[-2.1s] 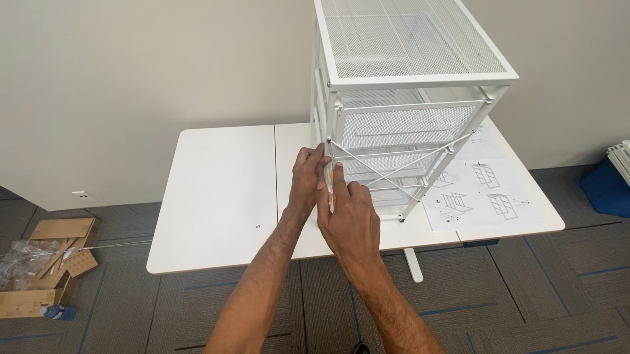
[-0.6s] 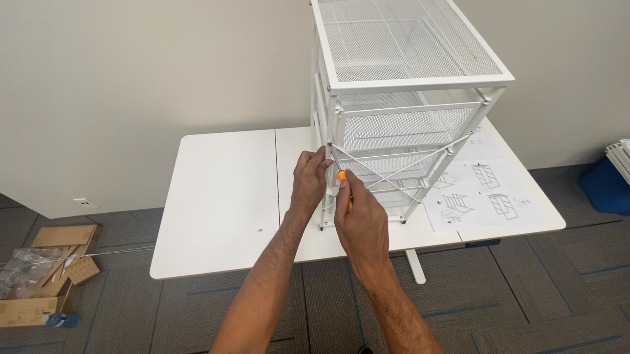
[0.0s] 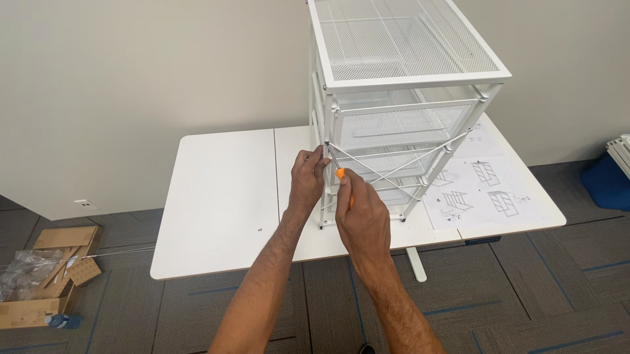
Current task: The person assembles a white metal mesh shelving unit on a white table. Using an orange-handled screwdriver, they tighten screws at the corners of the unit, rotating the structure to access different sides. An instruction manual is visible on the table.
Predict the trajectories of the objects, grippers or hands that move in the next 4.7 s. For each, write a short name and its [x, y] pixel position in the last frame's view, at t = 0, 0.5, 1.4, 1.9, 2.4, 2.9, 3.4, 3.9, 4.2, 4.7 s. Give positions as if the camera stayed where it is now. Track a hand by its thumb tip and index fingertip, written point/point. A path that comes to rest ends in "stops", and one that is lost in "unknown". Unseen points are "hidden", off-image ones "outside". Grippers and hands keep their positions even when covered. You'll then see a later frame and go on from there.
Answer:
orange-handled screwdriver: [341, 175] [339, 183] [344, 180] [343, 185] [340, 178] [342, 182] [346, 181] [349, 181] [352, 180] [348, 175]
right hand: [344, 180]/[345, 172] [333, 191]/[338, 173] [336, 195]/[340, 176] [337, 194]/[342, 177] [339, 193]/[339, 174] [341, 192]/[343, 172] [346, 193]/[353, 175] [338, 192]/[345, 178] [357, 194]/[365, 171] [350, 194]/[348, 178]

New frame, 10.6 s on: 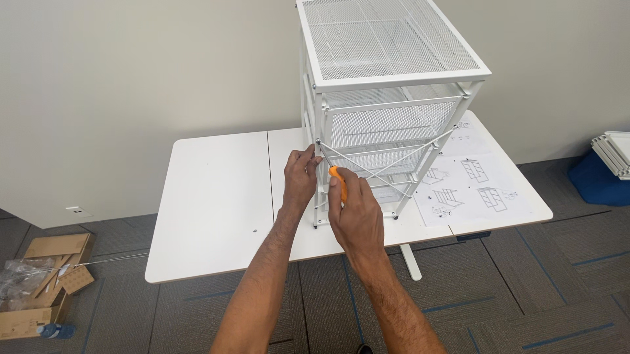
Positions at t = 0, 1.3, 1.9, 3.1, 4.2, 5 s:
orange-handled screwdriver: [336, 176] [335, 175] [336, 176] [359, 192] [464, 237] [467, 214]
left hand: [319, 158]/[315, 146] [318, 156]/[314, 146] [331, 150]/[317, 147] [336, 153]/[316, 148] [385, 242]/[378, 237] [419, 230]/[415, 229]
right hand: [333, 181]/[338, 170] [338, 191]/[332, 175] [339, 191]/[333, 175] [361, 203]/[357, 188] [462, 243]/[463, 235] [473, 214]/[469, 216]

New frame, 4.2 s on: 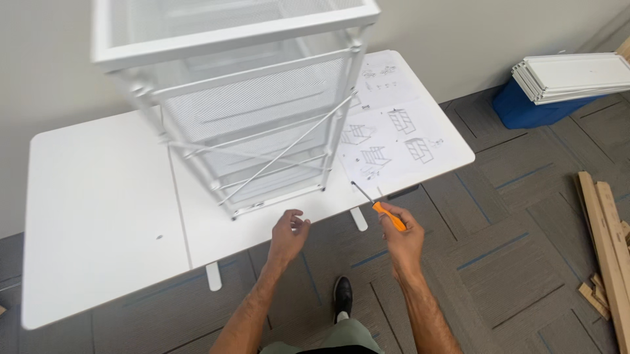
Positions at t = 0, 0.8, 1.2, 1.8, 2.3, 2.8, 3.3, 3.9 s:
orange-handled screwdriver: [381, 209] [394, 168] [401, 163] [404, 161] [368, 200] [307, 214] [357, 140] [357, 193]
left hand: [308, 221]/[302, 215] [349, 193]/[345, 191] [347, 195]/[344, 194] [347, 192]/[345, 190] [262, 223]/[269, 232] [190, 191]/[187, 179] [212, 184]/[210, 173] [252, 210]/[256, 213]
right hand: [379, 217]/[380, 206] [400, 167]/[396, 169] [405, 163]/[401, 163] [407, 162]/[403, 161] [374, 201]/[369, 198] [307, 223]/[307, 214] [357, 148]/[352, 143] [358, 199]/[360, 195]

